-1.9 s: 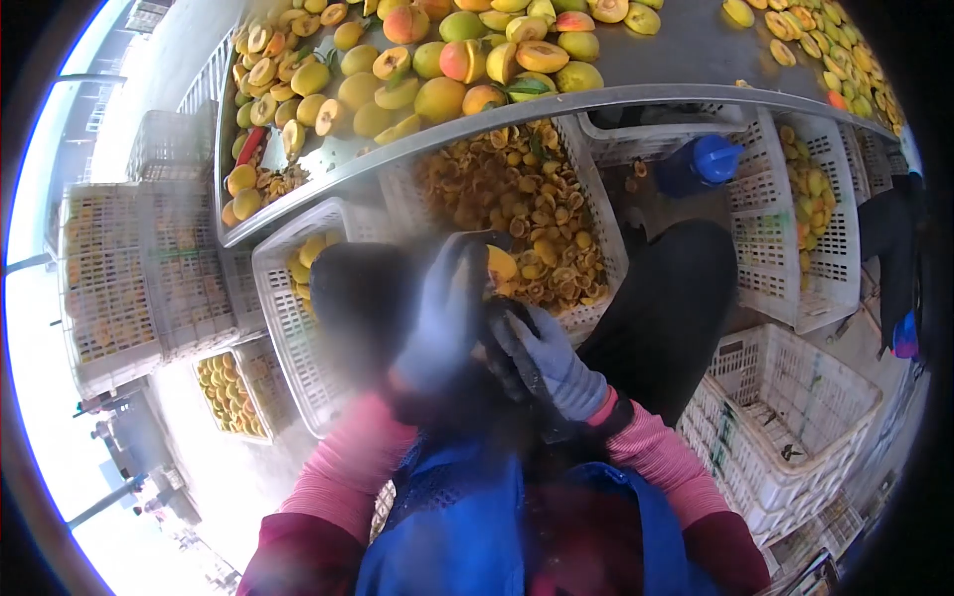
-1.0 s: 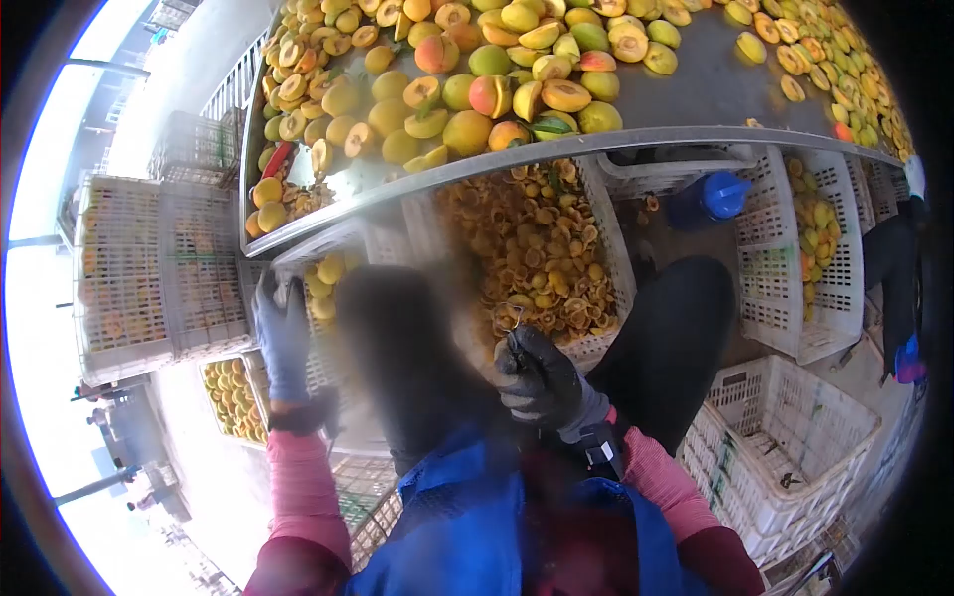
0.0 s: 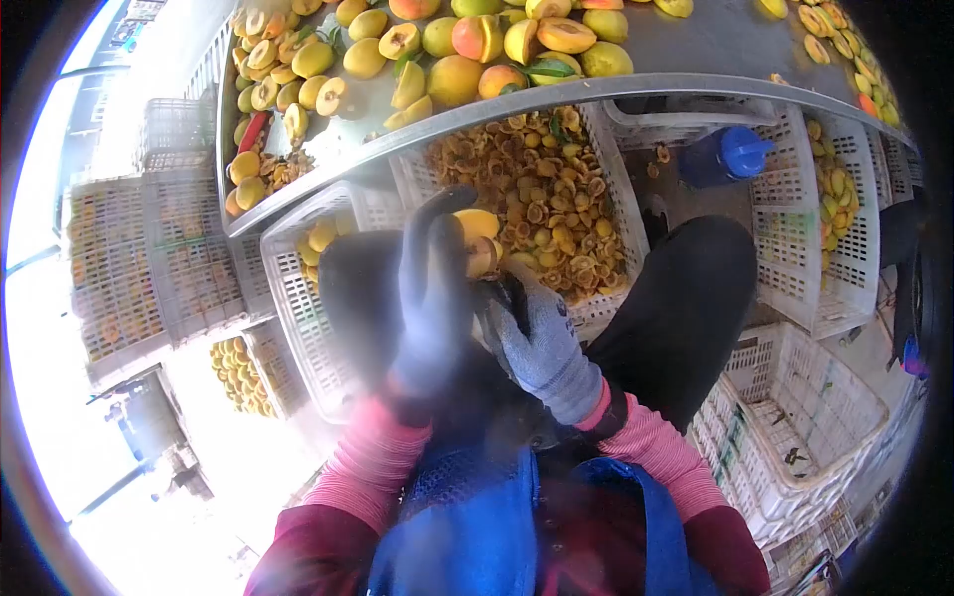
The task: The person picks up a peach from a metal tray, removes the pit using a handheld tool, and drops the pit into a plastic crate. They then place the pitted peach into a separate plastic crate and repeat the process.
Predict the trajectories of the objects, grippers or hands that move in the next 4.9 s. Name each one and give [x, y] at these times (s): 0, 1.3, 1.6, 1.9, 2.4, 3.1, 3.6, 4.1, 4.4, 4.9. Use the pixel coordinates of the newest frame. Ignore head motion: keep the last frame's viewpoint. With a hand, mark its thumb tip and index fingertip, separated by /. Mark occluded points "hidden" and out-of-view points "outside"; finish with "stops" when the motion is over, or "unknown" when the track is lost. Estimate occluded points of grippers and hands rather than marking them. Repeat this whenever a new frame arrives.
metal pitting tool: [490, 268] [519, 305] [531, 314] [523, 334] [508, 314] [507, 229] [550, 236] [741, 179] [736, 169] [727, 169]
peach half: [474, 241] [514, 277] [531, 284] [534, 299] hidden hidden hidden hidden hidden hidden
peach half: [331, 97] [331, 97] [331, 97] [331, 97] [331, 97] [349, 103] [415, 99] [476, 132] [506, 151] [547, 178]
peach pit: hidden hidden hidden hidden [500, 298] [502, 209] [551, 217] hidden hidden hidden
left hand: [440, 221]/[459, 194] [492, 263]/[493, 247] [518, 267]/[525, 250] [519, 281]/[537, 273] [274, 264]/[263, 255] [380, 116]/[361, 109] [391, 90]/[390, 81] [499, 173]/[499, 168] [574, 257]/[570, 231] [564, 193]/[555, 179]
right hand: [485, 308]/[491, 271] [513, 331]/[514, 301] [536, 339]/[516, 370] [535, 327]/[528, 381] [520, 315]/[507, 360] [526, 240]/[496, 296] [558, 254]/[531, 283] [715, 201]/[685, 202] [715, 193]/[695, 197] [706, 198]/[682, 196]

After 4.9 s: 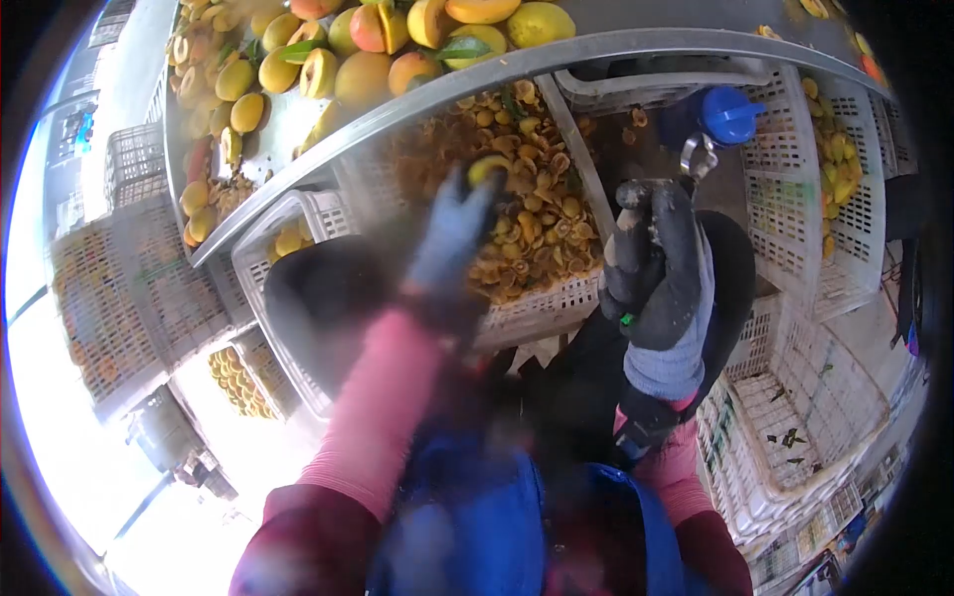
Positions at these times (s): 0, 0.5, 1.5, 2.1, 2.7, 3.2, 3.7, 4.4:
metal pitting tool: [696, 161] [508, 257] [471, 336] [440, 362] [432, 399] [456, 342] [442, 285] [360, 330]
peach half: [486, 171] [433, 307] [355, 357] [397, 367] [412, 368] [240, 334] hidden hidden
peach half: [231, 146] [231, 146] [231, 146] [231, 146] [231, 146] [231, 146] [221, 117] [344, 302]
left hand: [506, 187]/[498, 169] [401, 323]/[422, 285] [348, 349]/[360, 309] [372, 363]/[390, 319] [416, 350]/[435, 318] [241, 336]/[237, 323] [236, 136]/[230, 126] [316, 294]/[319, 270]
right hand: [666, 202]/[632, 199] [462, 322]/[480, 268] [437, 396]/[437, 367] [440, 397]/[440, 354] [451, 371]/[438, 428] [475, 334]/[450, 390] [450, 293]/[437, 329] [362, 361]/[367, 317]

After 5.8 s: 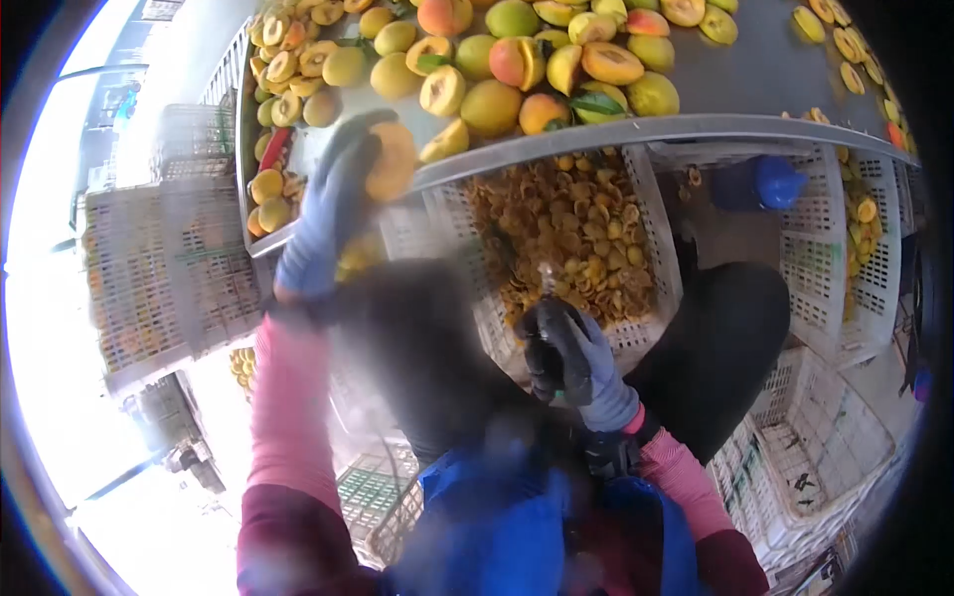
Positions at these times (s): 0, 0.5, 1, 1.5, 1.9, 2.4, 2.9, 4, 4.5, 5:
metal pitting tool: [547, 283] [534, 357] [537, 382] [541, 365] [526, 322] [544, 282] [489, 324] [523, 349] [540, 381] [539, 407]
peach half: [388, 161] [525, 323] [536, 357] [457, 342] hidden hidden hidden hidden hidden hidden
peach half: [322, 107] [322, 107] [322, 107] [322, 107] [322, 107] [409, 149] [476, 284] [532, 339] [524, 351] [539, 376]
peach pit: hidden hidden hidden [535, 348] [519, 310] [538, 266] hidden hidden hidden hidden
left hand: [384, 161]/[389, 132] [514, 320]/[504, 291] [538, 340]/[546, 317] [462, 346]/[430, 312] [288, 181]/[275, 178] [383, 141]/[405, 129] [464, 306]/[450, 255] [516, 334]/[523, 306] [536, 355]/[550, 324] [511, 348]/[559, 344]
right hand: [552, 315]/[528, 323] [521, 388]/[532, 349] [542, 400]/[516, 417] [552, 361]/[536, 408] [535, 331]/[520, 367] [519, 274]/[487, 327] [480, 343]/[484, 312] [531, 388]/[526, 357] [550, 391]/[536, 427] [549, 395]/[537, 439]

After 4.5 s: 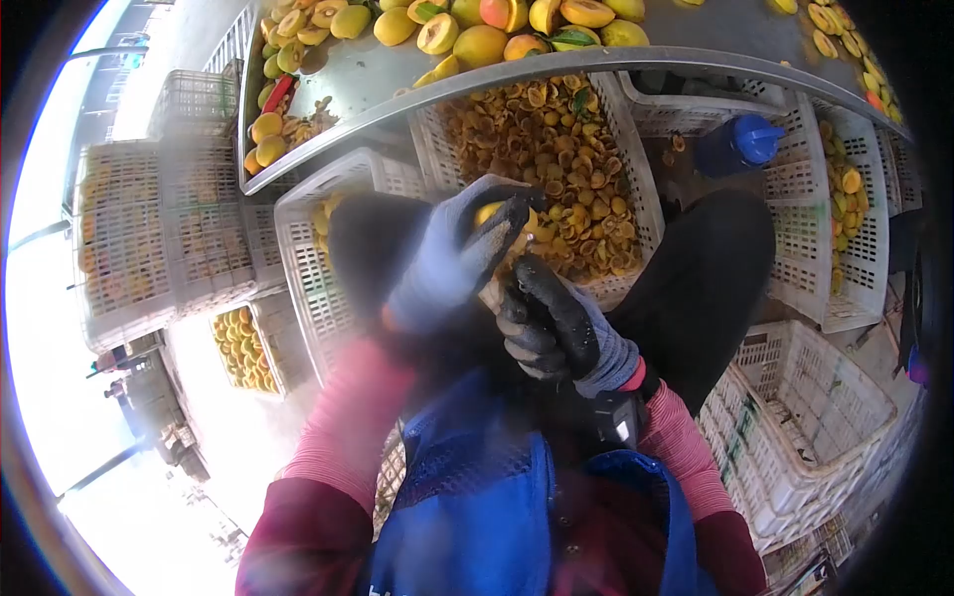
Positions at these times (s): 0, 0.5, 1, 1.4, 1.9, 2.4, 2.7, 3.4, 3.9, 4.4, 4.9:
metal pitting tool: [520, 253] [520, 282] [518, 261] [508, 239] [549, 230] [503, 214] [517, 232] [517, 262] [519, 241] [535, 203] [546, 200]
peach half: [504, 222] [519, 246] [393, 237] hidden hidden hidden hidden hidden hidden hidden hidden
peach half: [437, 33] [437, 33] [437, 33] [437, 33] [448, 64] [487, 197] [493, 206] [518, 238] hidden hidden hidden
peach pit: hidden hidden [515, 240] [498, 229] [534, 225] [521, 200] [533, 212] hidden hidden hidden hidden
peach pit: hidden hidden hidden hidden hidden hidden hidden hidden [509, 229] [532, 194] [545, 193]
left hand: [515, 221]/[528, 196] [490, 206]/[538, 213] [378, 222]/[370, 198] [366, 83]/[353, 86] [458, 69]/[449, 56] [468, 168]/[489, 171] [500, 193]/[507, 179] [493, 207]/[525, 215] [308, 192]/[287, 185] [484, 52]/[456, 28] [503, 61]/[463, 34]
right hand: [531, 265]/[518, 308] [530, 273]/[518, 316] [535, 259]/[525, 311] [512, 265]/[503, 289] [537, 220]/[503, 227] [515, 261]/[508, 227] [518, 271]/[512, 240] [523, 264]/[518, 316] [528, 246]/[517, 293] [538, 216]/[520, 248] [560, 218]/[538, 249]

